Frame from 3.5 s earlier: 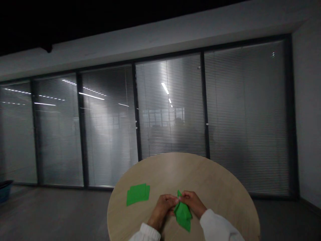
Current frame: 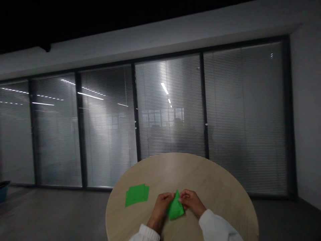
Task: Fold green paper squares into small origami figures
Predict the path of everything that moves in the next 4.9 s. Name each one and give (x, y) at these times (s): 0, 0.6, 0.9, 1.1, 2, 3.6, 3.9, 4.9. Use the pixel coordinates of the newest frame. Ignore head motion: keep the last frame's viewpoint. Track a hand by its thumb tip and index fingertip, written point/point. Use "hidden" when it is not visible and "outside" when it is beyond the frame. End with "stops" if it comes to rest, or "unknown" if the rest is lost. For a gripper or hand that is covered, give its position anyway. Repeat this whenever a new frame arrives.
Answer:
folded green origami paper: (176, 207) (179, 206) (178, 198) (177, 197) (175, 197) (176, 207) stops
left hand: (176, 194)/(176, 203) (180, 201)/(179, 195) (179, 204)/(176, 190) (177, 202)/(175, 188) (173, 195)/(173, 187) (172, 190)/(177, 199) (176, 196)/(178, 201) (174, 193)/(171, 201)
right hand: (177, 199)/(180, 199) (180, 193)/(182, 196) (183, 189)/(183, 187) (182, 190)/(182, 189) (182, 189)/(182, 192) (179, 197)/(180, 198) (178, 197)/(180, 199) (179, 193)/(177, 193)

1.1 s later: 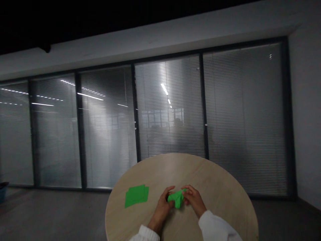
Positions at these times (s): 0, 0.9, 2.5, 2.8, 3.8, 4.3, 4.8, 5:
folded green origami paper: (177, 198) (175, 197) (176, 208) (177, 209) (177, 209) (176, 195) (175, 195) (173, 193)
left hand: (177, 202)/(175, 188) (173, 196)/(172, 188) (172, 191)/(177, 200) (176, 197)/(178, 201) (174, 194)/(171, 202) (168, 189)/(169, 188) (172, 190)/(171, 191) (168, 188)/(170, 190)
right hand: (182, 191)/(182, 189) (182, 189)/(182, 193) (179, 197)/(180, 199) (178, 198)/(180, 199) (179, 194)/(177, 194) (179, 196)/(180, 197) (181, 191)/(180, 194) (180, 192)/(179, 191)

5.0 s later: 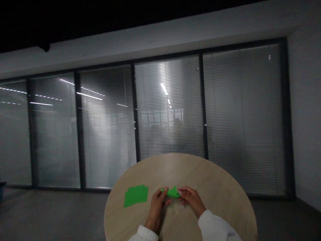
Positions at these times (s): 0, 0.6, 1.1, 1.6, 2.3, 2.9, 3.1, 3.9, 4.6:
left hand: (168, 188)/(169, 190) (173, 193)/(172, 188) (169, 192)/(169, 190) (171, 192)/(164, 180) (175, 196)/(171, 185) (171, 193)/(171, 187) (171, 193)/(172, 188) (172, 192)/(173, 190) (174, 193)/(174, 193)
right hand: (179, 192)/(178, 191) (184, 187)/(182, 189) (184, 188)/(183, 188) (184, 189)/(183, 189) (181, 190)/(181, 183) (180, 191)/(178, 189) (180, 192)/(179, 188) (179, 192)/(178, 191) (179, 193)/(177, 194)

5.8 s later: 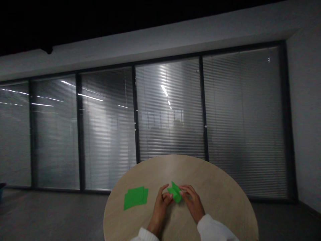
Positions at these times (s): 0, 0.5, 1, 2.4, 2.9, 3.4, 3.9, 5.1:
left hand: (172, 195)/(170, 186) (173, 195)/(170, 185) (172, 194)/(173, 189) (175, 194)/(175, 194) (173, 195)/(173, 189) (176, 198)/(171, 185) (174, 195)/(169, 182) (173, 193)/(174, 193)

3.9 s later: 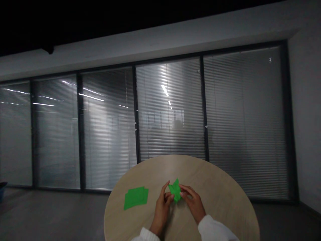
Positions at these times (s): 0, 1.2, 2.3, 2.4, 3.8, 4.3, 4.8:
folded green origami paper: (176, 190) (175, 194) (175, 195) (175, 195) (176, 192) (177, 190) (180, 195)
left hand: (174, 195)/(169, 182) (174, 194)/(174, 193) (174, 192)/(175, 193) (174, 191)/(175, 193) (175, 194)/(178, 198) stops
right hand: (181, 193)/(179, 186) (181, 193)/(179, 191) (179, 192)/(179, 192) (178, 192)/(178, 192) (177, 193)/(176, 201) (177, 193)/(178, 202) (180, 192)/(180, 192)

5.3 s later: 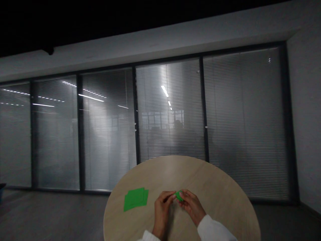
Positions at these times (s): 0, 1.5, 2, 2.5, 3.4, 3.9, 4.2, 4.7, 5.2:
left hand: (176, 195)/(176, 194) (176, 196)/(169, 186) (170, 193)/(168, 187) (177, 198)/(178, 198) (179, 199)/(179, 199) (177, 197)/(175, 188) (176, 195)/(177, 196) (177, 197)/(181, 196) (178, 198)/(179, 198)

